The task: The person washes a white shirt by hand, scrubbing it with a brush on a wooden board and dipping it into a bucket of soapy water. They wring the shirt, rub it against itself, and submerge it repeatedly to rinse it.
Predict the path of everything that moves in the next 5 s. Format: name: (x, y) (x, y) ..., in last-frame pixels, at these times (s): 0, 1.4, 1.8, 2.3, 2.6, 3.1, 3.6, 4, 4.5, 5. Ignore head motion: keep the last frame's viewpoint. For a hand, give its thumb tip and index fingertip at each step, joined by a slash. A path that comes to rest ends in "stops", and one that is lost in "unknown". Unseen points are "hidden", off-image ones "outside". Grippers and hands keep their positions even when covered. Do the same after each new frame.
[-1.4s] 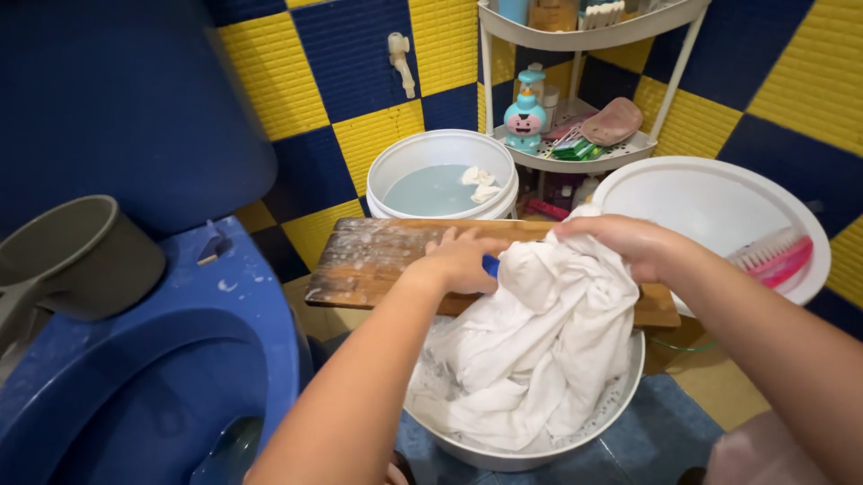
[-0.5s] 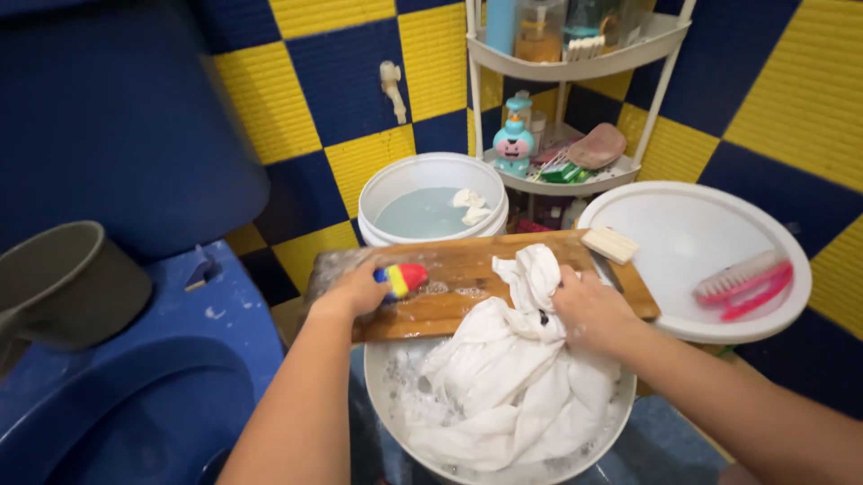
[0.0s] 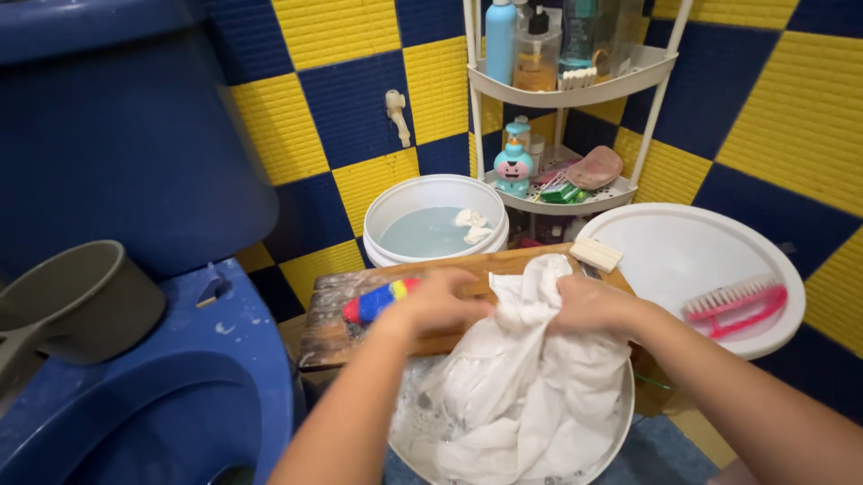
white shirt: (529, 377) (510, 341) (507, 346) (515, 316) (481, 338) (494, 350) (498, 360) (520, 316) (527, 343) (478, 358)
left hand: (486, 317)/(471, 284) (481, 193)/(456, 221) (520, 261)/(493, 239) (452, 182)/(473, 177) (612, 250)/(576, 247) (410, 230)/(384, 227) (493, 304)/(481, 280) (457, 253)/(464, 252) (537, 239)/(517, 227) (426, 261)/(403, 233)
right hand: (553, 332)/(565, 303) (567, 260)/(583, 255) (528, 237)/(511, 242) (614, 164)/(539, 183) (548, 224)/(513, 232) (522, 284)/(543, 273) (536, 248)/(534, 249) (648, 159)/(571, 170) (552, 251)/(507, 250) (489, 343)/(515, 327)

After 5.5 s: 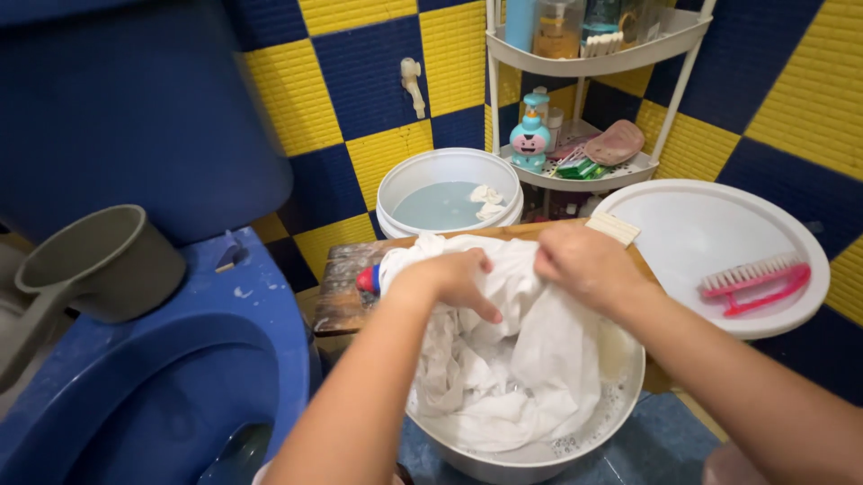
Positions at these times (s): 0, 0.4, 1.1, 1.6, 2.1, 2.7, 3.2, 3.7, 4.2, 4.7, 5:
white shirt: (506, 344) (510, 341) (530, 330) (537, 301) (533, 341) (509, 341) (526, 398) (521, 399) (529, 383) (571, 271) (568, 247)
left hand: (490, 318)/(479, 273) (460, 245)/(454, 250) (558, 267)/(524, 211) (464, 175)/(477, 183) (604, 185)/(570, 198) (477, 280)/(442, 232) (510, 394)/(503, 376) (488, 385)/(486, 384) (508, 385)/(495, 371) (594, 125)/(561, 104) (663, 28)/outside
right hand: (539, 261)/(549, 256) (564, 251)/(570, 229) (563, 191)/(552, 192) (586, 209)/(597, 180) (560, 208)/(532, 219) (569, 295)/(573, 276) (567, 399)/(550, 384) (551, 388)/(552, 386) (549, 383)/(550, 377) (630, 71)/(593, 61) outside

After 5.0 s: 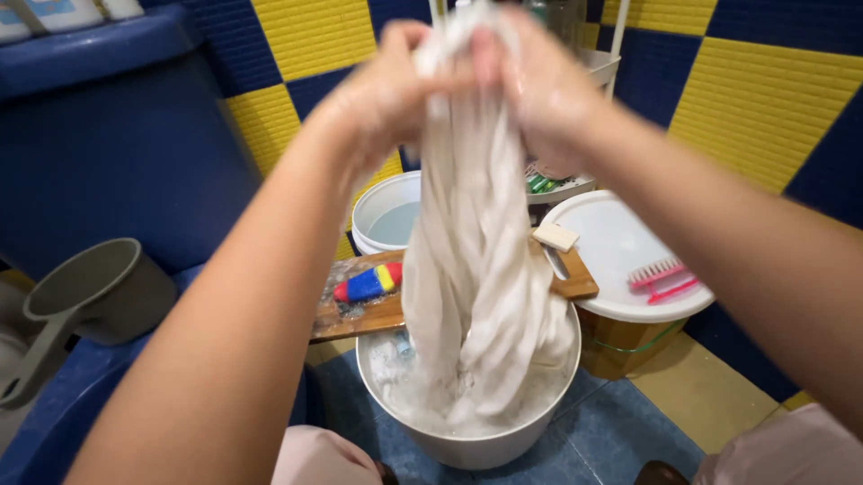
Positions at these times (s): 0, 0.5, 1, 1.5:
white shirt: (475, 236) (487, 368) (491, 373) (491, 355)
left hand: (496, 85)/(454, 41) (454, 325)/(438, 318) (476, 374)/(463, 357) (472, 362)/(465, 352)
right hand: (485, 46)/(468, 47) (548, 332)/(534, 308) (520, 357)/(519, 350) (518, 359)/(511, 348)

